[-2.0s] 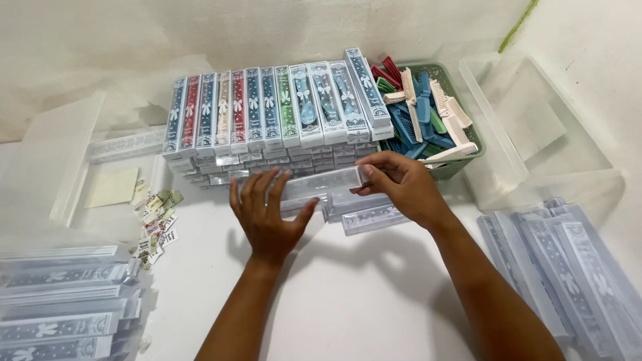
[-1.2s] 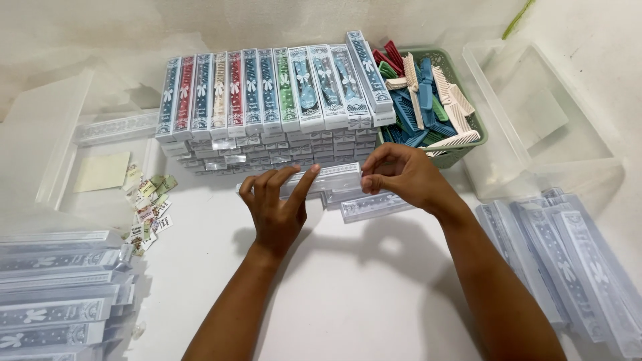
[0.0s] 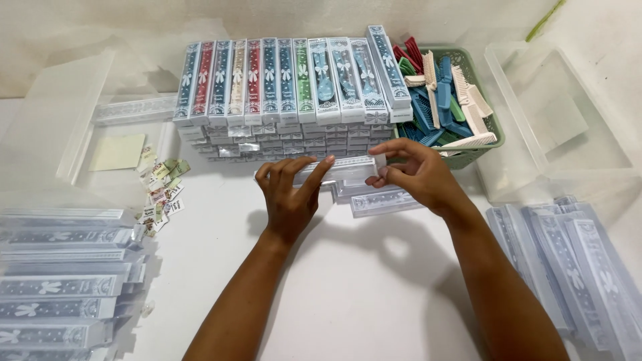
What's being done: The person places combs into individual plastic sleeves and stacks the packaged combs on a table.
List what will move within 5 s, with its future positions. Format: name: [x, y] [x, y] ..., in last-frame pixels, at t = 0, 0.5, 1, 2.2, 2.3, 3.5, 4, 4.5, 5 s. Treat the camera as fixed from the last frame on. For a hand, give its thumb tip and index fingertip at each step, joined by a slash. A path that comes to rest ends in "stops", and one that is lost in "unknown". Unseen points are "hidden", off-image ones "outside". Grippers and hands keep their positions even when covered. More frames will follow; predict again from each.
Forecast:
clear printed plastic sleeve: [323, 169] [323, 168] [318, 166] [312, 174] stops
blue folding comb: [444, 88] [444, 88] [468, 86] [436, 132] [439, 132] [443, 139] [433, 138] [360, 160] [357, 158]
left hand: [321, 173]/[331, 159] [318, 171]/[328, 157] [317, 170]/[320, 153] [329, 180]/[314, 157] [329, 181]/[313, 158] [329, 183]/[316, 165] [324, 180]/[316, 161] stops
right hand: [383, 173]/[376, 153] [409, 148]/[399, 121] [463, 97]/[476, 89] [469, 111]/[470, 109] [472, 113]/[474, 111] [474, 118]/[478, 113] [463, 123]/[468, 114] [390, 155]/[394, 143] [408, 134]/[408, 134]

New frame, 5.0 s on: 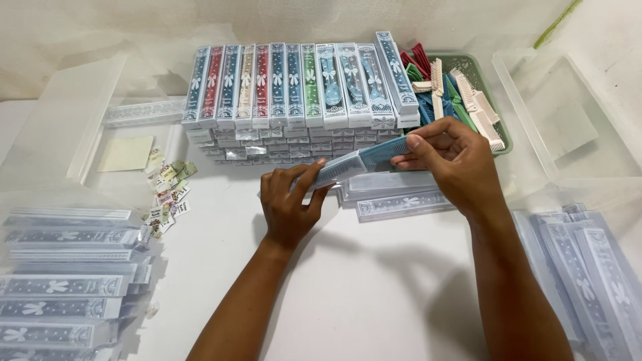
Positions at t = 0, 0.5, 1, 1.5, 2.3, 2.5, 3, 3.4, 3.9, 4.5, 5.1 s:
clear printed plastic sleeve: [315, 178] [317, 177] [323, 178] [328, 182] [329, 179] [327, 178] [325, 177] [323, 178] [325, 189] [328, 193] [325, 183]
blue folding comb: [361, 161] [367, 158] [368, 159] [334, 180] [330, 179] [328, 178] [326, 177] [324, 178] [327, 189] [330, 193] [326, 183]
left hand: [330, 182]/[322, 161] [328, 179]/[325, 158] [334, 184]/[328, 162] [336, 189]/[334, 166] [329, 185]/[330, 165] [326, 184]/[327, 162] [328, 182]/[328, 163] [327, 182]/[326, 163] [339, 196]/[336, 170] [340, 203]/[338, 170] [335, 190]/[325, 165]
right hand: [413, 137]/[412, 138] [424, 133]/[427, 133] [429, 134]/[432, 134] [381, 170]/[385, 161] [389, 170]/[375, 169] [371, 184]/[380, 179] [365, 175]/[372, 162] [371, 170]/[386, 164] [380, 177]/[384, 171] [377, 202]/[371, 156] [374, 171]/[370, 155]

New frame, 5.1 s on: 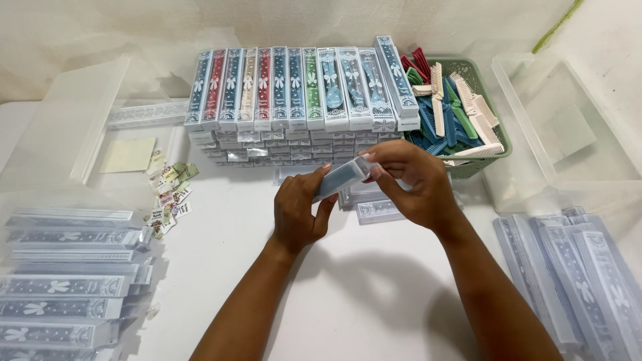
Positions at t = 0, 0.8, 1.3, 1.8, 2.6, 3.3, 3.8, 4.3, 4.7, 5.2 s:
clear printed plastic sleeve: [327, 185] [299, 177] [381, 86] [381, 82] [388, 74] stops
blue folding comb: [328, 185] [299, 177] [381, 86] [381, 82] [388, 74] stops
clear printed plastic sleeve: hidden [375, 186] [375, 186] [375, 186] [375, 186] [375, 186] [375, 175] [374, 145] [372, 153] [366, 151]
packaged blue comb with bow print: [397, 82] [397, 82] [397, 82] [399, 77] [406, 72] stops
left hand: [337, 191]/[327, 166] [323, 170]/[329, 163] [336, 179]/[344, 162] [341, 184]/[347, 167] [397, 115]/[394, 97] [391, 123]/[388, 103] [368, 182]/[362, 161] [310, 153]/[310, 138] [304, 144]/[317, 140] [291, 142]/[314, 120]
right hand: [375, 173]/[371, 157] [370, 204]/[364, 190] [398, 146]/[403, 126] [389, 120]/[398, 103] [411, 115]/[415, 101] [414, 114]/[419, 99] [451, 117]/[451, 109] [426, 152]/[425, 135] [418, 169]/[423, 152] [403, 186]/[396, 170]

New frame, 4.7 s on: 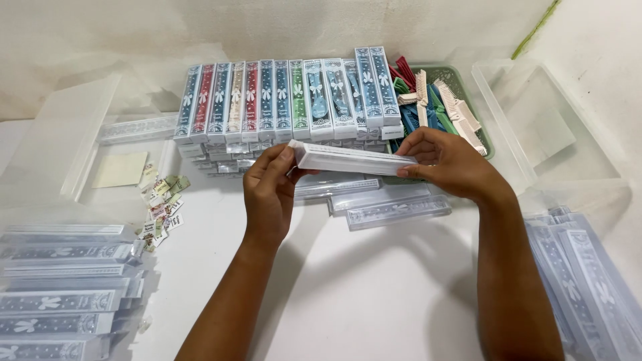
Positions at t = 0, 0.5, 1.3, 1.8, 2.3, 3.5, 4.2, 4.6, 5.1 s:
clear printed plastic sleeve: [353, 160] [346, 158] [321, 180] [318, 183] [313, 183] [310, 181] [315, 186] [314, 191] [303, 194]
cream folding comb: [421, 101] [421, 101] [421, 101] [430, 102] [443, 101] [342, 177] [318, 186] [318, 191] [301, 194]
left hand: [284, 153]/[297, 149] [269, 152]/[292, 130] [342, 187]/[337, 162] [334, 189]/[331, 168] [327, 187]/[324, 166] [331, 187]/[324, 167] [338, 195]/[332, 172] [340, 198]/[337, 177] [339, 197]/[343, 182]
right hand: [399, 174]/[403, 157] [385, 191]/[378, 176] [434, 120]/[444, 117] [451, 122]/[455, 125] [537, 77]/[530, 83] [380, 165]/[380, 165] [368, 185]/[360, 176] [368, 192]/[368, 184] [359, 199]/[350, 171]

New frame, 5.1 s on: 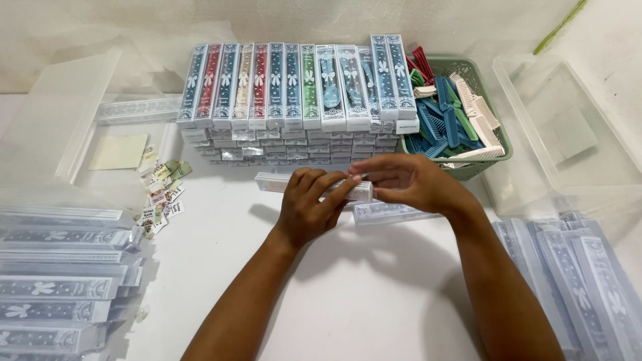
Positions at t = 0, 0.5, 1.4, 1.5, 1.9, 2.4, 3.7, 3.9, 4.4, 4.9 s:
clear printed plastic sleeve: [314, 187] [316, 182] [321, 183] [327, 157] [329, 106] [358, 57] [367, 75] stops
cream folding comb: [314, 187] [316, 182] [321, 183] [327, 157] [329, 106] [358, 57] [367, 75] stops
clear printed plastic sleeve: [333, 181] [333, 181] [333, 181] [333, 181] [333, 181] [333, 181] [340, 180] [341, 180] [350, 179] [345, 180]
left hand: [351, 191]/[357, 175] [349, 185]/[357, 172] [363, 193]/[368, 178] [370, 185]/[370, 171] [377, 174]/[373, 142] [375, 120]/[384, 97] [341, 188]/[341, 175] [340, 181]/[340, 170] [358, 199]/[346, 166] [347, 193]/[342, 168]
right hand: [372, 194]/[363, 164] [372, 192]/[354, 164] [389, 194]/[374, 179] [394, 186]/[385, 175] [378, 166]/[374, 148] [427, 119]/[433, 99] [438, 122]/[437, 108] [423, 134]/[423, 125] [406, 163]/[392, 155] [398, 172]/[383, 160]

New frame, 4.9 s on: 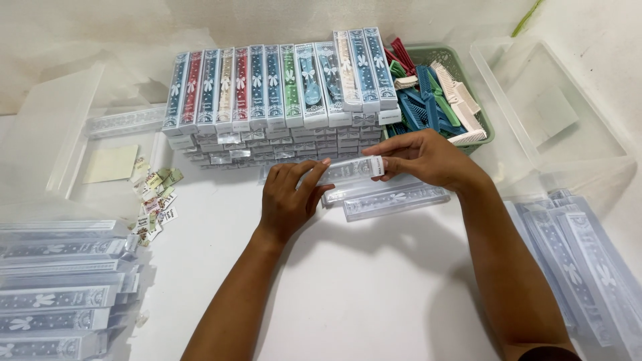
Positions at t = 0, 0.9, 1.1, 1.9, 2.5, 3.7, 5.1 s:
clear printed plastic sleeve: [327, 172] [320, 163] [321, 163] [308, 163] [306, 168] [298, 174] [298, 175]
blue folding comb: [428, 98] [428, 98] [428, 98] [437, 112] [421, 122] [406, 134] [395, 134]
left hand: [333, 186]/[326, 161] [325, 171]/[320, 149] [325, 172]/[320, 150] [323, 170]/[306, 152] [319, 176]/[313, 155] [327, 172]/[326, 155] [331, 175]/[323, 158]
right hand: [381, 162]/[366, 151] [421, 118]/[419, 113] [427, 115]/[443, 118] [483, 83]/[477, 81] [460, 93]/[455, 91] [438, 101]/[435, 100] [431, 100]/[427, 102]

